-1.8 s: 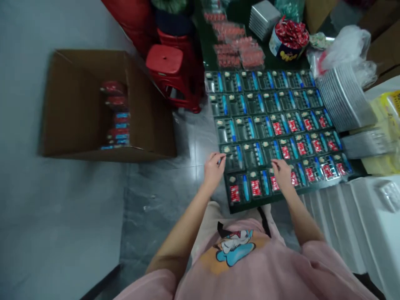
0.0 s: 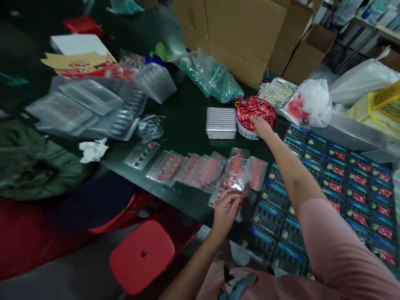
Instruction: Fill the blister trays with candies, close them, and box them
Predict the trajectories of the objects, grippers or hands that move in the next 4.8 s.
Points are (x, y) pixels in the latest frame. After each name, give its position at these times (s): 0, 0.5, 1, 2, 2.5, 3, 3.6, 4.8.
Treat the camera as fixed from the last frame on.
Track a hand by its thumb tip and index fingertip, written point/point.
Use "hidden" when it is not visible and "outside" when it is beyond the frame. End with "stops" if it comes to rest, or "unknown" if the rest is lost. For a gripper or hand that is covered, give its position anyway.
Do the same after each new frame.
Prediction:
first bunch of red packets: hidden hidden hidden (242, 144) (244, 170) (274, 183) (290, 181) (296, 171)
left hand: (238, 199)/(241, 198) (221, 182)/(224, 183) (233, 161)/(235, 160) (238, 139)/(243, 139) (251, 169)/(249, 164) (280, 181)/(274, 176) (288, 173)/(291, 172) (296, 163)/(296, 163)
right hand: (254, 131)/(249, 119) (246, 126)/(242, 125) unknown

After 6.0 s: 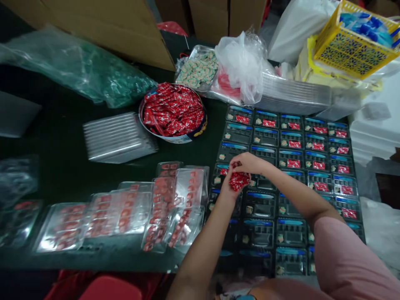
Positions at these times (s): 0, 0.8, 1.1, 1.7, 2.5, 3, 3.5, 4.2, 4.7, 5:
first bunch of red packets: hidden (242, 183) (243, 185) (248, 184) (237, 186) (239, 192) (233, 202) (244, 209) (249, 207) (251, 204)
red patterned packet: hidden hidden hidden hidden hidden (238, 176) (239, 155) (239, 158) stops
red patterned packet: hidden hidden hidden hidden hidden hidden hidden (249, 189) (271, 159) (267, 162)
right hand: (233, 172)/(229, 169) (268, 146)/(264, 143) (269, 139)/(266, 139) (249, 174)/(247, 172) (246, 139)/(244, 139) (237, 179)/(234, 173) (239, 153)/(235, 153) (245, 197)/(244, 189) (277, 159)/(279, 158) (271, 169)/(269, 166)

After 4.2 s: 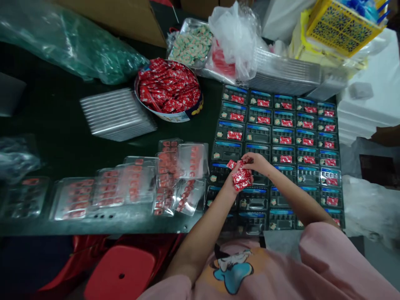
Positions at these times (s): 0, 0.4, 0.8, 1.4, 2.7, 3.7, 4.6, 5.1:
first bunch of red packets: (241, 177) (245, 176) (247, 174) (246, 188) (238, 186) (242, 189) (238, 202) (232, 204)
red patterned packet: (245, 162) (264, 136) (261, 139) stops
red patterned packet: hidden hidden hidden (256, 168) (231, 157) stops
red patterned packet: hidden hidden hidden hidden hidden hidden (257, 190) (258, 178)
left hand: (240, 162)/(245, 164) (246, 163)/(249, 157) (245, 160)/(250, 156) (243, 178)/(248, 178) (234, 175)/(236, 177) (237, 176)/(241, 179) (239, 188)/(243, 190) (239, 195)/(239, 193)
right hand: (242, 167)/(241, 161) (270, 135)/(272, 135) (264, 144)/(263, 142) (260, 167)/(257, 169) (245, 183)/(239, 182) (262, 159)/(259, 159) (259, 190)/(255, 187) (258, 177)/(257, 174)

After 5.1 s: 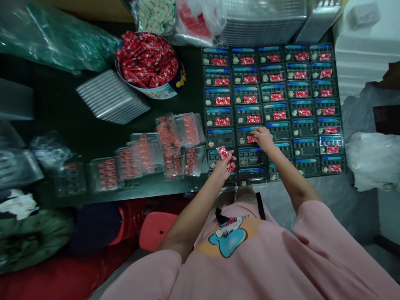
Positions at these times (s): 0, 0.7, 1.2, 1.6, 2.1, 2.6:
left hand: (233, 152)/(234, 153) (231, 147)/(232, 136) (230, 151)/(231, 145) (230, 157)/(229, 151) (180, 102)/(178, 88) (167, 77)/(156, 50)
right hand: (251, 137)/(250, 135) (290, 138)/(292, 134) (284, 137)/(283, 135) (277, 141)/(276, 140) (231, 129)/(227, 127) (242, 161)/(240, 158)

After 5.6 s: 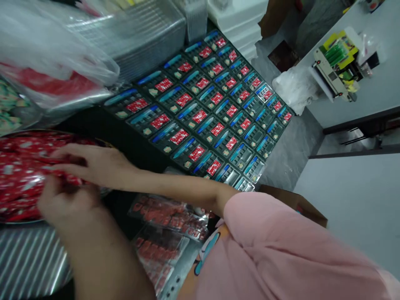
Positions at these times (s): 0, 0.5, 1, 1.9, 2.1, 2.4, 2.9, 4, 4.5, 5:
second bunch of red packets: (62, 171) (199, 140) (234, 139) (260, 133) (261, 137) (261, 136) (264, 139) (267, 162) (265, 162) (265, 157)
right hand: (69, 166)/(60, 167) (215, 136)/(206, 134) (265, 101)/(263, 100) (267, 117)/(262, 117) (271, 113)/(269, 112) (269, 114)/(267, 112) (281, 125)/(278, 126) (276, 146)/(272, 147) (271, 143)/(269, 140) (263, 141)/(262, 142)

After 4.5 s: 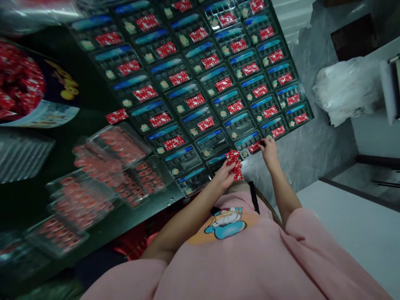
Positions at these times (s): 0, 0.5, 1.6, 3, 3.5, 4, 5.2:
second bunch of red packets: (234, 163) (238, 157) (225, 184) hidden hidden hidden hidden
red patterned packet: (117, 117) (117, 117) (117, 117) (117, 117) (121, 121) hidden (195, 177)
left hand: (237, 164)/(234, 157) (240, 157)/(238, 150) (223, 179)/(220, 172) (183, 186)/(182, 181) (106, 122)/(108, 116) unknown
right hand: (259, 144)/(259, 141) (242, 138)/(242, 139) (226, 140)/(226, 137) (232, 166)/(234, 167) (236, 170)/(234, 168) (223, 173)/(222, 173) (193, 173)/(195, 171)

